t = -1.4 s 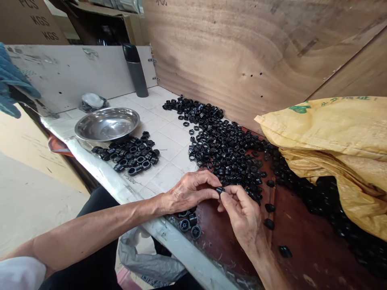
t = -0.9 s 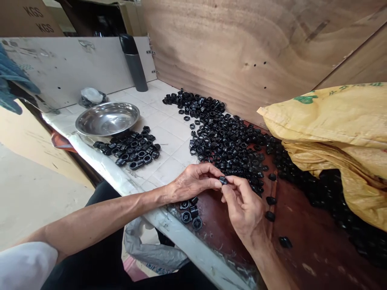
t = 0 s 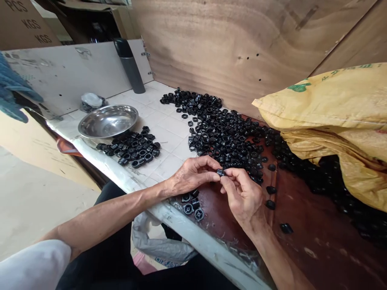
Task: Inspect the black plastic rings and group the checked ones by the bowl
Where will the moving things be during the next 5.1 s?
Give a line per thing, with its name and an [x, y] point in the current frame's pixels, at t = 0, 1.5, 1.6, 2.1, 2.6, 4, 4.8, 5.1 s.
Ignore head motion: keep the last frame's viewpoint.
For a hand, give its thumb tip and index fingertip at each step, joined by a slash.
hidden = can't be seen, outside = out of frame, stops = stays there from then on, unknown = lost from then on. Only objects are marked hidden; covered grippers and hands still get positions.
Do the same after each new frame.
bunch of black plastic rings: [192, 205] [145, 159] [147, 162] stops
black plastic ring: hidden [227, 183] [229, 182] [223, 180] [218, 176] [222, 179] [220, 175] [218, 178]
left hand: [220, 177]/[220, 172] [182, 169]/[182, 163] [197, 171]/[198, 159] [209, 180]/[218, 169] [213, 180]/[216, 169] [218, 182]/[224, 172] [218, 178]/[222, 171] [216, 181]/[223, 174]
right hand: [223, 176]/[223, 175] [227, 185]/[226, 183] [228, 183]/[226, 182] [225, 180]/[223, 178] [221, 178]/[219, 175] [228, 175]/[226, 188] [222, 178]/[221, 178] [220, 176]/[220, 178]

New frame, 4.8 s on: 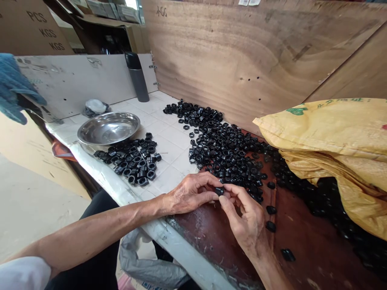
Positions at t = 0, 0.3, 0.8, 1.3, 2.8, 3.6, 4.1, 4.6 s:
black plastic ring: [220, 191] [218, 194] [214, 183] [211, 178] hidden [207, 217] stops
translucent plastic washer: hidden hidden hidden [220, 205] [241, 216] stops
left hand: [220, 197]/[223, 189] [217, 199]/[225, 192] [220, 188]/[217, 180] [217, 182]/[214, 175] [222, 213]/[215, 213] outside outside outside
right hand: [223, 196]/[222, 196] [221, 194]/[221, 195] [210, 207]/[212, 204] [223, 197]/[224, 207] unknown

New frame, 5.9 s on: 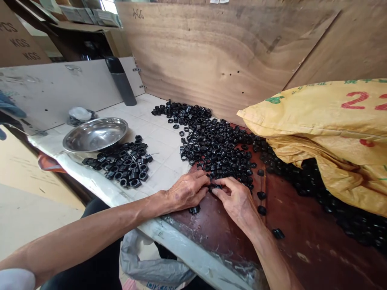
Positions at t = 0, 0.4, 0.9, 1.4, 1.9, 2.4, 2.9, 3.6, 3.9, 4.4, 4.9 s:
black plastic ring: [214, 187] [214, 189] [214, 177] [215, 175] [215, 176] [215, 180] [213, 175] [212, 176] [212, 176] [212, 184] [194, 211]
left hand: [207, 187]/[211, 186] [214, 198]/[213, 184] [211, 183]/[214, 176] [214, 177]/[214, 171] [215, 179]/[215, 175] [216, 181]/[216, 177] [215, 178]/[214, 174] [214, 178]/[213, 174] [214, 179]/[213, 174] [209, 185]/[215, 182] [207, 182]/[200, 183]
right hand: [216, 189]/[213, 185] [217, 189]/[218, 184] [216, 179]/[217, 174] [219, 178]/[218, 174] [220, 178]/[219, 169] [220, 176]/[218, 187] [218, 178]/[215, 185] [218, 177]/[215, 185] [216, 180]/[214, 179] [214, 181]/[215, 190] [221, 185]/[219, 183]

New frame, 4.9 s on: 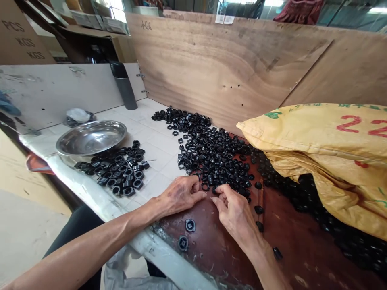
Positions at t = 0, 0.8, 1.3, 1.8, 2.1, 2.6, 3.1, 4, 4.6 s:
left hand: [204, 193]/[197, 194] [205, 197]/[210, 190] [212, 192]/[212, 186] [213, 193]/[210, 180] [212, 193]/[212, 185] [211, 195]/[213, 187] [212, 192]/[213, 186] [210, 194]/[212, 188] [212, 199]/[210, 193]
right hand: [219, 197]/[217, 195] [214, 193]/[214, 190] [214, 189]/[216, 184] [215, 189]/[217, 184] [214, 191]/[216, 185] [215, 192]/[212, 186] [215, 191]/[213, 186] [213, 189]/[212, 195] [214, 188]/[212, 194]

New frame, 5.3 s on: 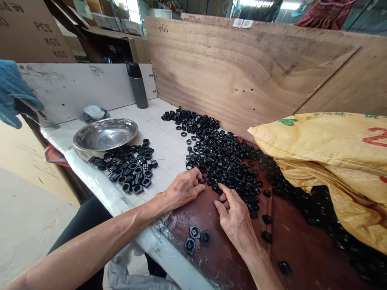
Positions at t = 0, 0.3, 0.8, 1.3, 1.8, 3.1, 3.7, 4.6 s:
black plastic ring: [217, 189] [217, 192] [219, 196] [213, 193] [217, 191] [217, 192] [216, 197] [202, 219]
left hand: [206, 189]/[204, 184] [204, 190]/[204, 190] [206, 196]/[209, 187] [210, 198]/[215, 189] [216, 197]/[217, 187] [218, 197]/[220, 190] [215, 201]/[218, 197] [207, 213]/[205, 207]
right hand: [219, 200]/[217, 186] [214, 198]/[216, 189] [218, 198]/[217, 196] [217, 198]/[219, 204] [220, 197]/[221, 192] [223, 197]/[222, 210] [219, 195]/[216, 208] [215, 197]/[215, 202]

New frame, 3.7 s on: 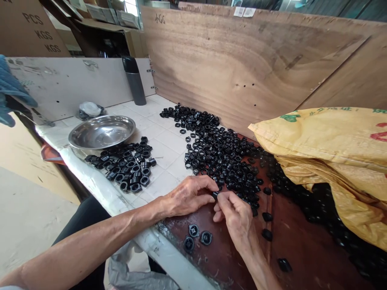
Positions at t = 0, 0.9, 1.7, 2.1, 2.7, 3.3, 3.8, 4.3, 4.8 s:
black plastic ring: [216, 196] [202, 217] [205, 225] stops
left hand: [214, 200]/[218, 196] [206, 212]/[204, 205] [212, 191]/[214, 183] [216, 194]/[216, 184] [219, 196]/[219, 187] [218, 198]/[221, 189] [220, 198]/[220, 189] [218, 197]/[218, 186] [214, 198]/[220, 190]
right hand: [219, 194]/[216, 206] [215, 196]/[215, 200] [218, 195]/[220, 191] [219, 195]/[221, 186] [221, 194]/[221, 190] [222, 192]/[219, 197] [225, 193]/[220, 199] [218, 198]/[220, 205] [219, 193]/[217, 200]

